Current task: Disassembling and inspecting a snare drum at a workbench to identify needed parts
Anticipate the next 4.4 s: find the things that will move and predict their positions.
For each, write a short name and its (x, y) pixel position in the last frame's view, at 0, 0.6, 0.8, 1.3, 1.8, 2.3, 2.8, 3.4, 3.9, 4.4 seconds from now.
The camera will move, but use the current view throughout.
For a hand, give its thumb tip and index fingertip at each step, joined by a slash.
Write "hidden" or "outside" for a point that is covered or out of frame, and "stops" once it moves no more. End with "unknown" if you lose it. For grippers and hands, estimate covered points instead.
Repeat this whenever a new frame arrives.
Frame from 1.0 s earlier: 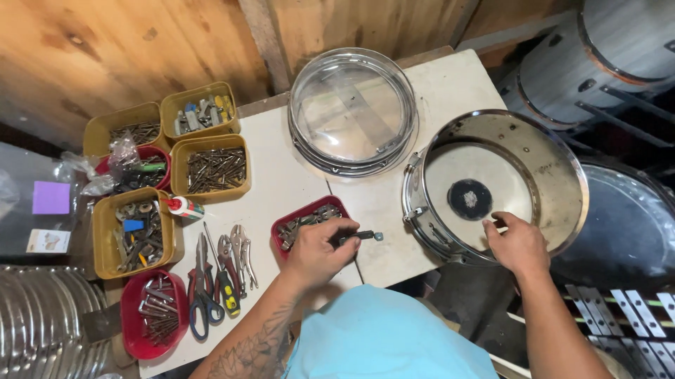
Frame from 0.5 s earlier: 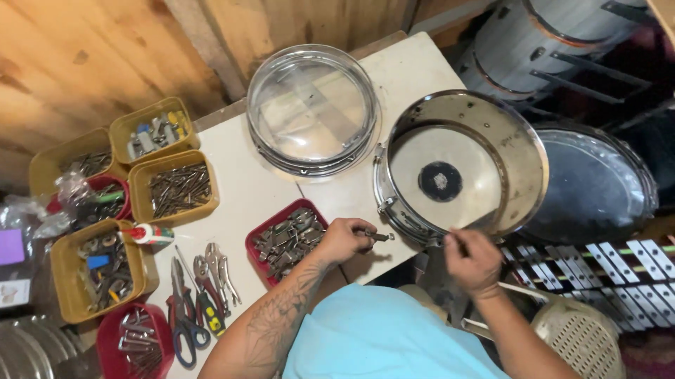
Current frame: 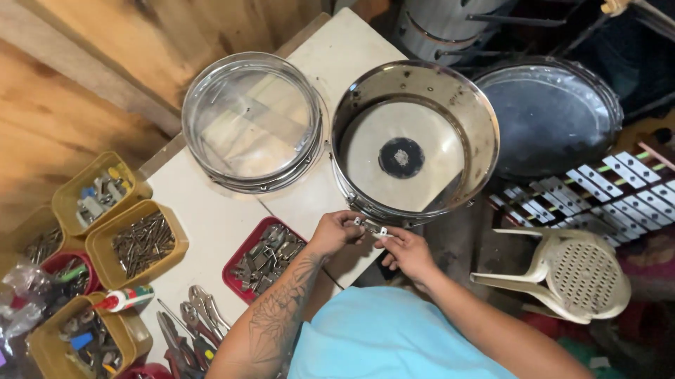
small metal drum bracket: (370, 226) (378, 222) (377, 222) (378, 222) (380, 222) (379, 223) (381, 224) (378, 233) (363, 243) (371, 254)
left hand: (364, 229)/(364, 217) (370, 223)/(367, 216) (369, 223)/(366, 215) (370, 221)/(367, 216) (372, 222)/(369, 217) (369, 221)/(368, 217) (371, 221)/(370, 217) (369, 234)/(367, 230) (276, 246)/(271, 246) (275, 241)/(275, 236)
right hand: (384, 238)/(383, 230) (387, 231)/(385, 227) (387, 229)/(384, 227) (387, 228)/(384, 227) (389, 229)/(385, 227) (387, 230)/(385, 227) (386, 232)/(386, 228) (382, 236)/(381, 228) (365, 241)/(364, 236) (369, 240)/(366, 242)

